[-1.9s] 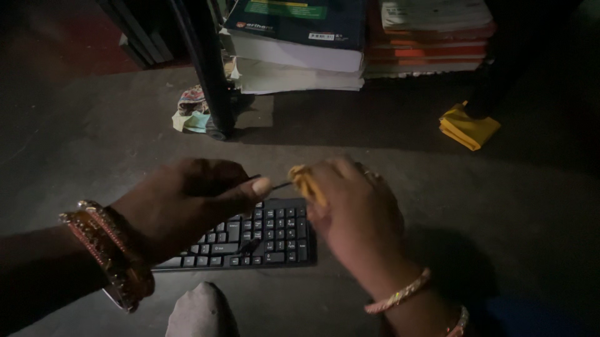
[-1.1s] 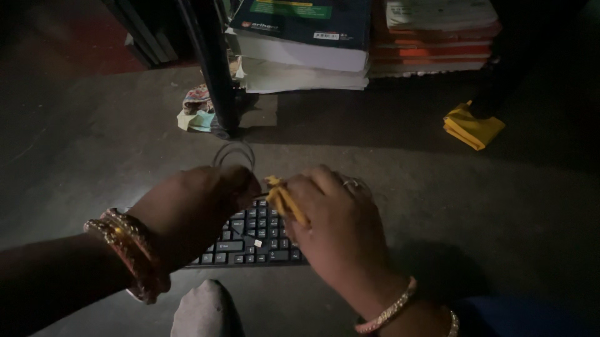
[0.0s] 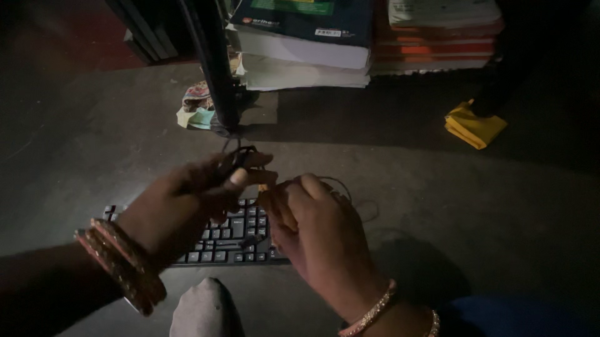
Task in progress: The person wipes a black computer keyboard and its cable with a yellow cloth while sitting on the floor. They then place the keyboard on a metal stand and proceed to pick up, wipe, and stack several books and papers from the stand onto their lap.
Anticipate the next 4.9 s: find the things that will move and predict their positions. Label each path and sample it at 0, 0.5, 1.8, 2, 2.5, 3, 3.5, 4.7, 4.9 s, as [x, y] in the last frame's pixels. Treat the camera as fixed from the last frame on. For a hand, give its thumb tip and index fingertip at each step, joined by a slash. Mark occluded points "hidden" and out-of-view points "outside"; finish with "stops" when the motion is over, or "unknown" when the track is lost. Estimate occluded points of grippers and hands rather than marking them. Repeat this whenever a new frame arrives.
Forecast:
black computer keyboard: [216, 236] [216, 236] [216, 236] [216, 236] [216, 236] [216, 236] [216, 236] [165, 239] [170, 239]
black keyboard cable: [251, 159] [273, 157] [247, 166] [245, 162] [257, 169] [243, 184] [257, 171] [254, 180] [254, 180]
crumpled mustard-yellow cloth: [274, 206] [284, 202] [287, 195] [302, 191] [297, 190] [313, 188] [318, 192] [329, 191] [329, 191]
left hand: [239, 177]/[255, 167] [251, 178]/[271, 143] [222, 165]/[224, 186] [212, 157]/[212, 186] [231, 176]/[231, 186] [207, 181]/[205, 179] [205, 195]/[213, 186] [174, 244]/[143, 211] [167, 243]/[120, 221]
right hand: [271, 223]/[284, 219] [283, 210]/[300, 216] [278, 211]/[284, 196] [303, 207]/[304, 191] [290, 197]/[298, 185] [308, 194]/[328, 146] [318, 197]/[331, 152] [296, 221]/[324, 201] [300, 222]/[322, 206]

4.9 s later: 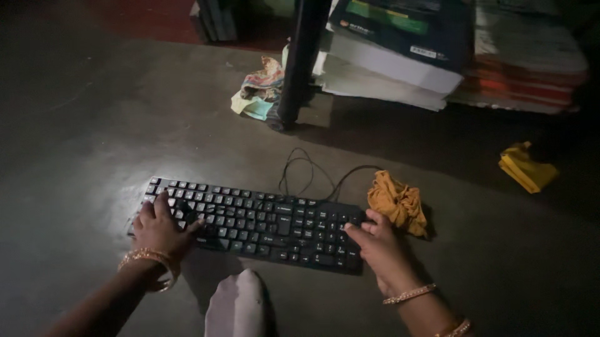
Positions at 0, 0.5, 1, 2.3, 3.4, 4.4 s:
black computer keyboard: [246, 225] [255, 228] [271, 233] [470, 147] hidden outside
left hand: [205, 222]/[161, 191] [179, 211]/[152, 222] [160, 203]/[155, 226] outside/[244, 62] unknown
right hand: [349, 226]/[368, 213] [348, 226]/[369, 218] [377, 215]/[374, 209] outside unknown

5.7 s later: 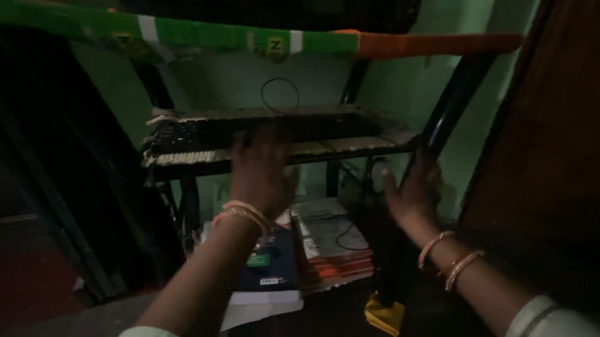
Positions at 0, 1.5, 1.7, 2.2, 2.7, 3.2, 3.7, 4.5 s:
black keyboard cable: [283, 82] [376, 99] [369, 112] [389, 123] [390, 128] [396, 103] [391, 144] [378, 148]
left hand: [295, 169]/[288, 134] [340, 141]/[321, 125] [344, 145]/[320, 126] [340, 151]/[318, 125] [336, 198]/[326, 141] [325, 210]/[327, 145] [321, 214]/[324, 146] [287, 138]/[280, 130]
right hand: [386, 173]/[420, 150] [387, 108]/[379, 87] [379, 120]/[368, 114] [411, 141]/[412, 133] [416, 150]/[402, 139] [400, 133]/[405, 130] [408, 152]/[426, 166] [395, 166]/[411, 132]

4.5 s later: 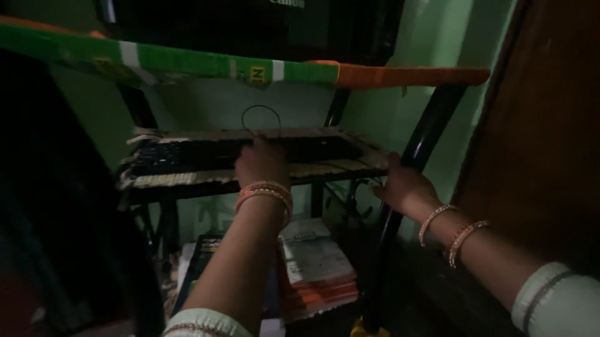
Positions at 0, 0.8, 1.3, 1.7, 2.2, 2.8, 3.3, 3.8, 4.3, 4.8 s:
black computer keyboard: [239, 153] [248, 135] [243, 131] [241, 135] [243, 150] [253, 161] stops
black keyboard cable: [361, 172] [366, 132] [352, 136] [351, 139] [250, 135] stops
left hand: [272, 161]/[265, 153] [264, 148]/[268, 134] [263, 142]/[272, 115] [263, 144]/[274, 119] [272, 164]/[280, 148] [272, 213]/[296, 185] [267, 294]/[288, 256] outside/[277, 319] outside outside
right hand: [377, 189]/[392, 155] [379, 132]/[376, 125] [353, 128]/[357, 110] [356, 142]/[359, 139] [362, 158]/[368, 149] [334, 182]/[341, 159] [283, 285]/[272, 236] outside/[281, 310] outside outside

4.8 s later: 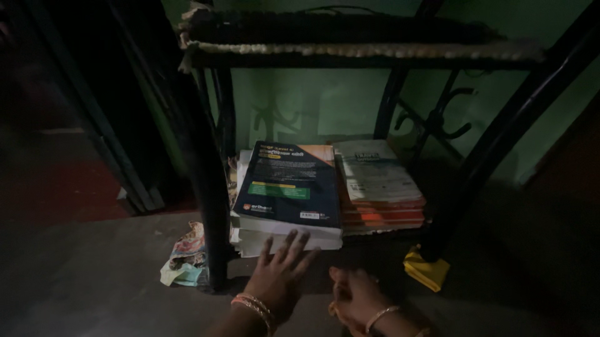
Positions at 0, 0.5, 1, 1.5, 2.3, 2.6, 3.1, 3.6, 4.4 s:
crumpled mustard-yellow cloth: [335, 307] [354, 305] stops
thick dark blue book: [289, 184] [289, 184] [293, 182] [295, 191] [320, 228] [323, 249] outside outside outside
left hand: [295, 293]/[315, 247] [293, 239]/[262, 196] [298, 248]/[269, 200] [289, 244]/[263, 213] [286, 254]/[272, 254] [294, 276]/[289, 261] [274, 336]/[281, 333] outside outside
right hand: [340, 295]/[337, 274] [328, 202]/[334, 220] [328, 197]/[338, 210] [333, 209]/[339, 216] [359, 220]/[362, 235] [364, 246]/[365, 268] [372, 331]/[375, 330] outside [311, 312]/[317, 302]

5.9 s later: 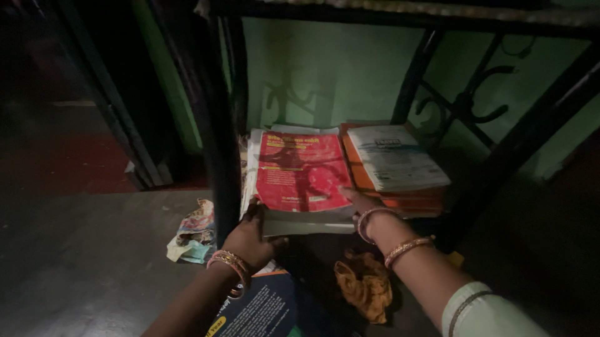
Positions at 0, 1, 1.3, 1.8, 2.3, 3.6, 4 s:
worn red book: [303, 171] [325, 230] [336, 283] [297, 329] outside [284, 311] [284, 311]
left hand: [285, 241]/[261, 201] [274, 242]/[281, 245] [290, 280]/[292, 282] outside/[250, 326] outside [256, 301]/[244, 301] [274, 234]/[271, 238]
right hand: [342, 186]/[351, 201] [379, 260]/[370, 259] [403, 324]/[395, 305] outside/[374, 336] outside/[336, 321] [366, 260]/[369, 253] [341, 224]/[342, 227]

